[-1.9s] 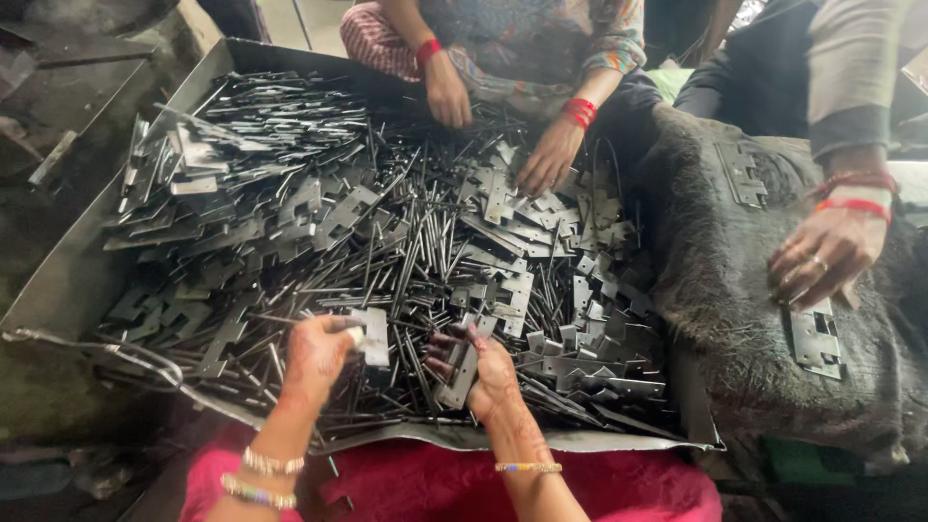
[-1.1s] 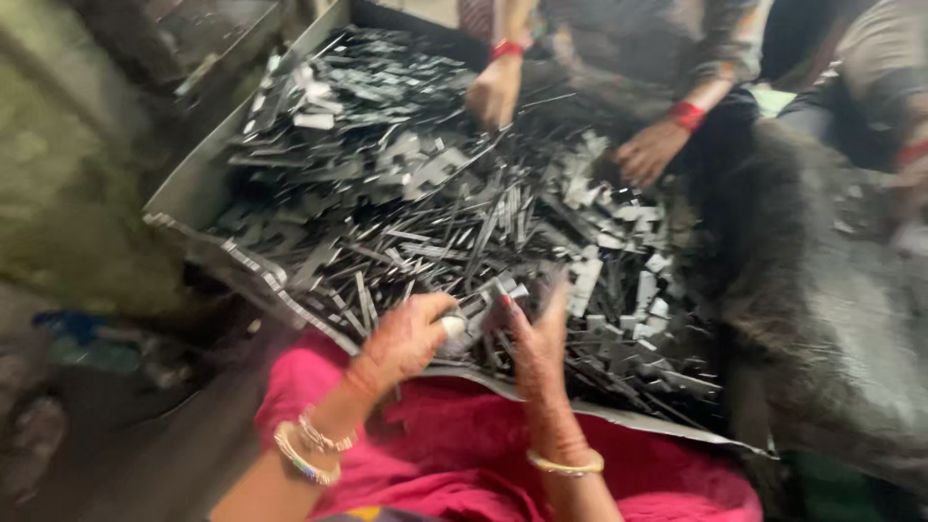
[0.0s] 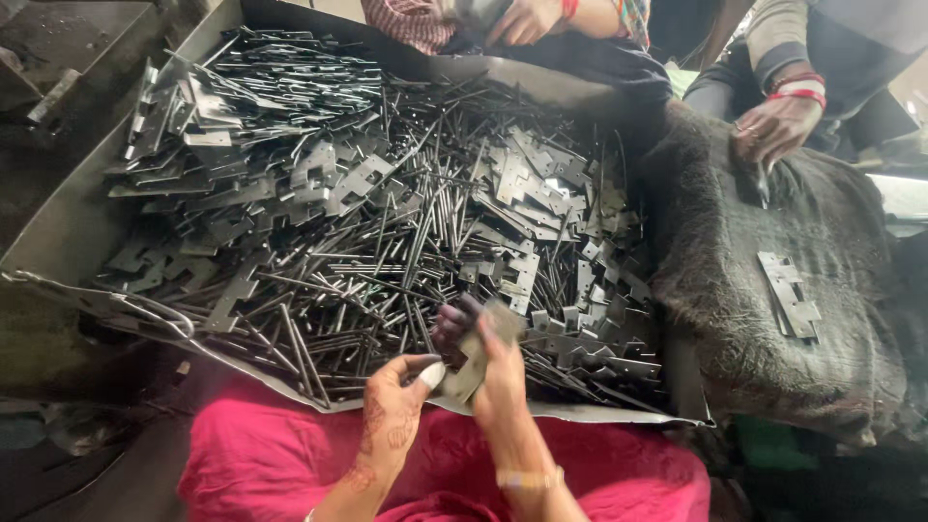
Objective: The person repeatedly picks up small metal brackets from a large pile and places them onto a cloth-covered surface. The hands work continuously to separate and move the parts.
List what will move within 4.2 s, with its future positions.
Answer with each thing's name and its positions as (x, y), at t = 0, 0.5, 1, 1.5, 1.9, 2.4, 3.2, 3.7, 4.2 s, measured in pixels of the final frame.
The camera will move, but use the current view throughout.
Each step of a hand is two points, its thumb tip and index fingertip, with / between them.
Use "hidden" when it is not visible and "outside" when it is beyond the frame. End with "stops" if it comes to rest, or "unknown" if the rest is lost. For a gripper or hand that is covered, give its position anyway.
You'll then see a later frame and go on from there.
steel hinge bracket: (476, 352) (538, 261) (581, 323) (437, 339) (410, 360) (765, 310) (808, 306) (808, 306) hidden
steel hinge bracket: hidden hidden hidden hidden hidden (351, 300) (496, 273) (709, 298) (516, 348)
left hand: (439, 368)/(439, 357) (457, 304)/(456, 295) (471, 286)/(469, 280) (426, 349)/(420, 333) (389, 340)/(401, 331) (319, 302)/(315, 272) (326, 314)/(331, 291) (564, 336)/(569, 329) (462, 310)/(463, 297)
right hand: (478, 313)/(473, 315) (542, 284)/(543, 283) (580, 300)/(566, 300) (458, 304)/(438, 300) (437, 379)/(435, 364) (735, 332)/(740, 326) (487, 285)/(493, 284) (705, 290)/(690, 281) (542, 323)/(515, 311)

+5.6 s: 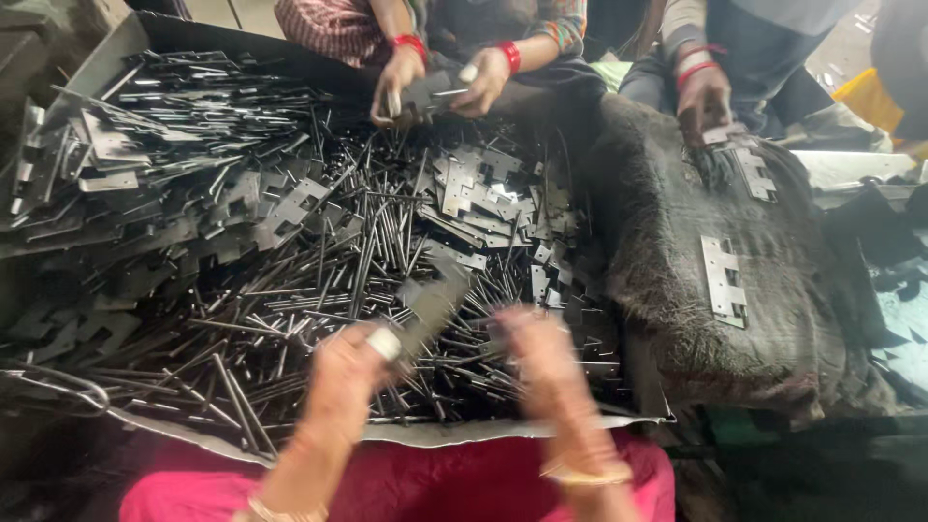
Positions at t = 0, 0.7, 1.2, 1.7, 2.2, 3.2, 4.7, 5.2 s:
steel hinge bracket: (428, 307) (541, 292) (486, 366) (413, 361) (422, 353) (717, 289) hidden hidden
steel hinge bracket: hidden hidden hidden hidden hidden (473, 328) (513, 356) (486, 337)
left hand: (380, 342)/(384, 327) (448, 335)/(441, 329) (392, 313)/(386, 300) (398, 366)/(380, 350) (286, 270)/(288, 273) (428, 365)/(442, 358) (404, 298)/(406, 278) (418, 303)/(412, 298)
right hand: (537, 314)/(527, 321) (530, 297)/(523, 299) (497, 328)/(488, 322) (418, 328)/(404, 318) (435, 357)/(435, 343) (507, 314)/(483, 319) (502, 339)/(490, 330) (489, 322)/(468, 316)

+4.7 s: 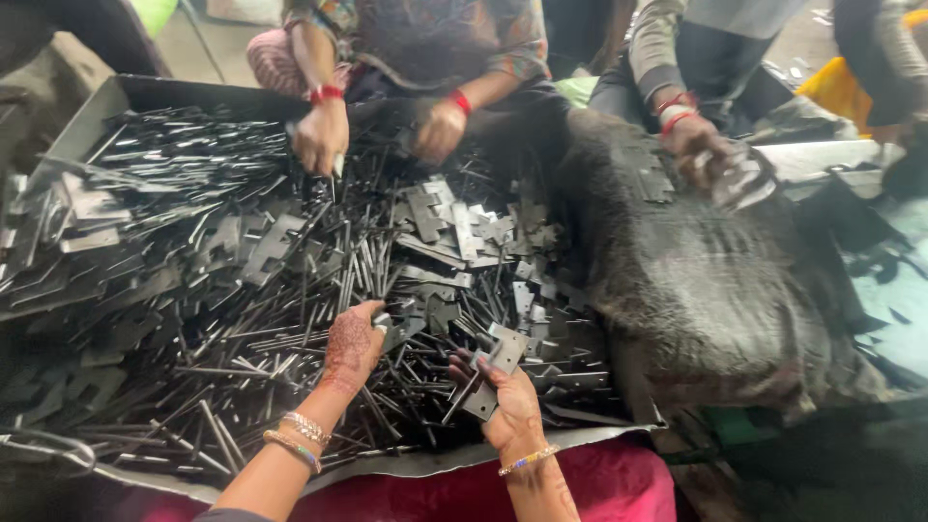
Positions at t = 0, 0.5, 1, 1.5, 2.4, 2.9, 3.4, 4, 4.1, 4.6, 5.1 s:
steel hinge bracket: (493, 371) (463, 354) (401, 365) (392, 350) (693, 265) (696, 290) (696, 290) (696, 290) (696, 290) (696, 290) hidden
steel hinge bracket: hidden hidden hidden hidden (334, 258) (478, 292) (439, 324) (567, 353) (544, 365) (466, 368) (412, 364)
left hand: (382, 322)/(384, 301) (397, 325)/(391, 321) (366, 366)/(368, 348) (379, 368)/(379, 359) (320, 277)/(323, 268) (298, 351)/(304, 323) (343, 329)/(349, 312) (463, 321)/(460, 317) (459, 322)/(457, 318) (427, 343)/(428, 323) (392, 385)/(396, 379)
right hand: (482, 355)/(471, 346) (468, 339)/(447, 335) (428, 346)/(406, 342) (407, 324)/(420, 300) (675, 280)/(717, 278) (507, 268)/(475, 269) (452, 335)/(447, 328) (580, 326)/(554, 319) (552, 342)/(538, 331) (495, 340)/(464, 339) (418, 344)/(430, 320)

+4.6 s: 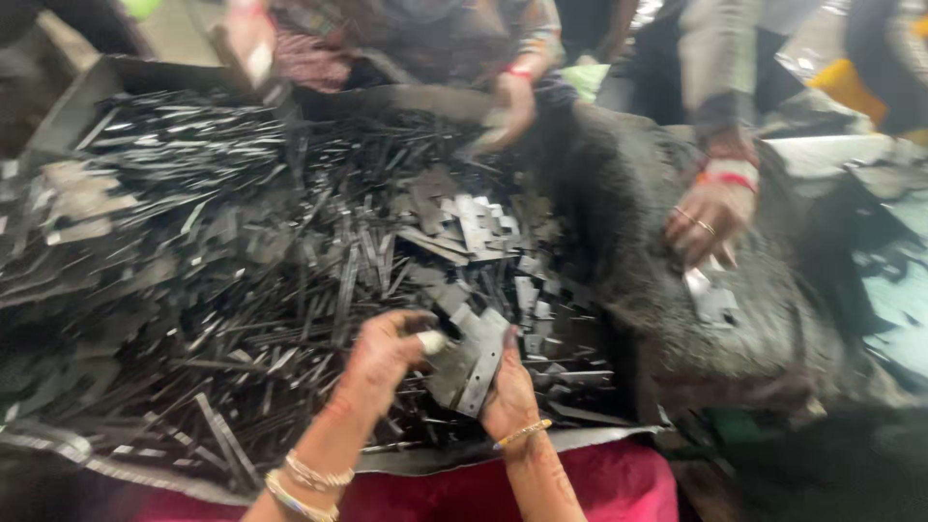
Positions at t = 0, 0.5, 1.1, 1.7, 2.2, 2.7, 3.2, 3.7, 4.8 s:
steel hinge bracket: (476, 362) (422, 358) (585, 318) (713, 281) (713, 281) (713, 281) (713, 281) (713, 281) hidden
steel hinge bracket: hidden hidden hidden (306, 321) (444, 331) (648, 292) (510, 373) (520, 377) (365, 415)
left hand: (438, 337)/(439, 317) (402, 380)/(405, 373) (242, 287)/(242, 292) (276, 331)/(269, 336) (326, 343)/(336, 325) (476, 299)/(471, 293) (415, 315)/(429, 309) (452, 312)/(462, 307) (365, 420)/(368, 402)
right hand: (505, 335)/(474, 334) (429, 338)/(440, 313) (598, 347)/(606, 333) (386, 382)/(399, 320) (443, 329)/(444, 331) (651, 268)/(641, 262) (523, 346)/(512, 338) (517, 359)/(506, 351) (409, 384)/(421, 347)

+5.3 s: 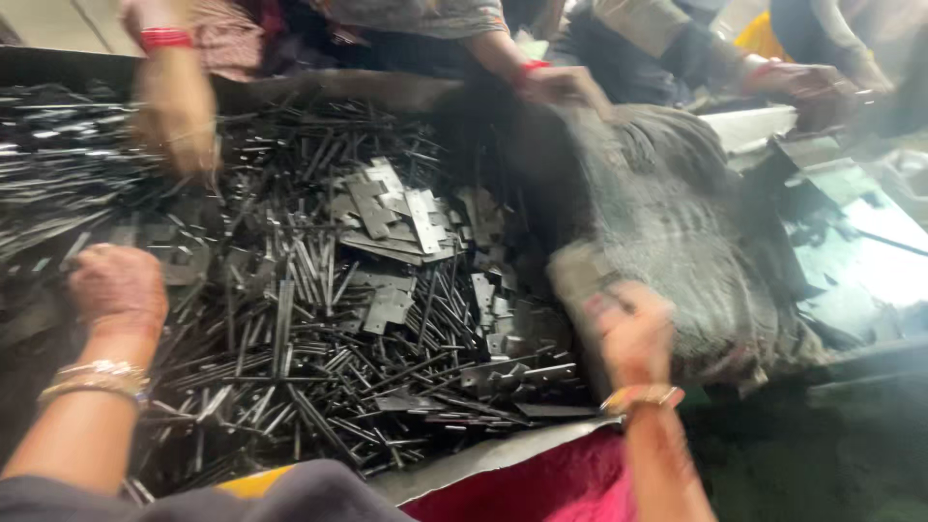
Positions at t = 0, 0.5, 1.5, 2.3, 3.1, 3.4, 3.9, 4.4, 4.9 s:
steel hinge bracket: (587, 290) (701, 285) hidden hidden hidden hidden hidden hidden hidden
steel hinge bracket: (123, 239) (371, 389) (497, 371) (345, 414) (664, 266) (664, 266) hidden hidden hidden
steel hinge bracket: hidden hidden hidden hidden (379, 323) (409, 302) (509, 277) (506, 354) (406, 388)
left hand: (136, 259)/(124, 263) (344, 386)/(347, 370) (403, 298)/(401, 295) (321, 409)/(328, 394) (325, 372)/(324, 378) (329, 422)/(317, 386) (407, 320)/(403, 299) (414, 304)/(412, 296) (376, 427)/(382, 389)
right hand: (597, 306)/(604, 297) (395, 419)/(384, 381) (511, 330)/(490, 333) (375, 378)/(381, 338) (481, 324)/(467, 329) (406, 318)/(403, 315) (519, 280)/(522, 279) (516, 328)/(502, 322) (427, 345)/(385, 349)

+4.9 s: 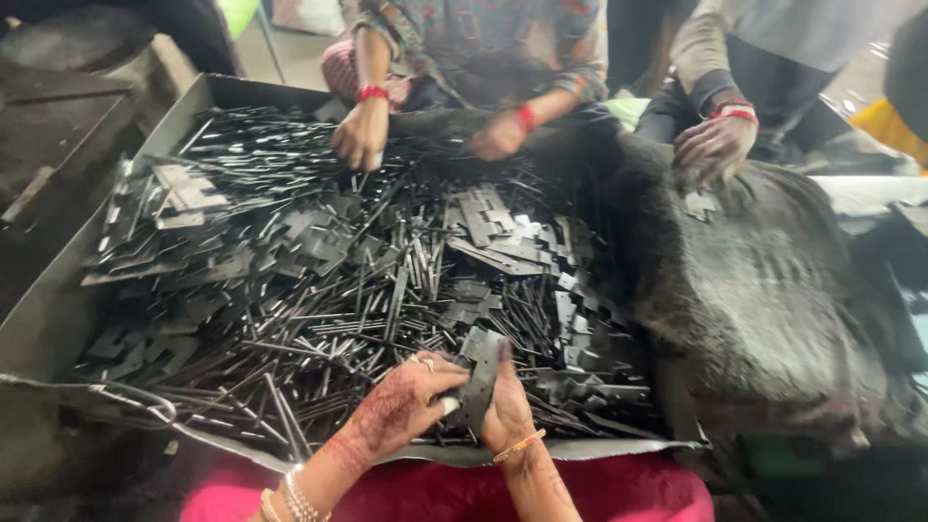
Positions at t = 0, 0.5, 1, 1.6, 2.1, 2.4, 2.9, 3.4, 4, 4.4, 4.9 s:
steel hinge bracket: (477, 377) (431, 367) (769, 321) hidden hidden hidden hidden hidden hidden hidden hidden
stack of steel hinge leaves: (188, 193) (188, 193) (188, 193) (188, 193) (188, 193) (178, 185) (310, 306) (339, 305) stops
bunch of steel hinge leaves: hidden hidden hidden hidden (116, 212) (116, 212) (116, 212) (124, 218) (226, 311) (248, 336) (248, 336)
left hand: (451, 401)/(459, 369) (404, 351)/(404, 344) (318, 279)/(315, 282) (333, 280)/(333, 277) (278, 267)/(274, 261) (193, 211)/(193, 184) (324, 337)/(324, 303) (164, 259)/(158, 244) (327, 309)/(308, 316) (460, 355)/(456, 349) (356, 383)/(361, 368)
right hand: (498, 346)/(461, 345) (445, 377)/(448, 355) (762, 324)/(801, 323) (439, 412)/(445, 377) (437, 420)/(446, 395) (445, 412)/(451, 397) (437, 425)/(445, 393) (435, 421)/(445, 388) (425, 397)/(434, 374) (467, 348)/(459, 341) (470, 303)/(472, 310)

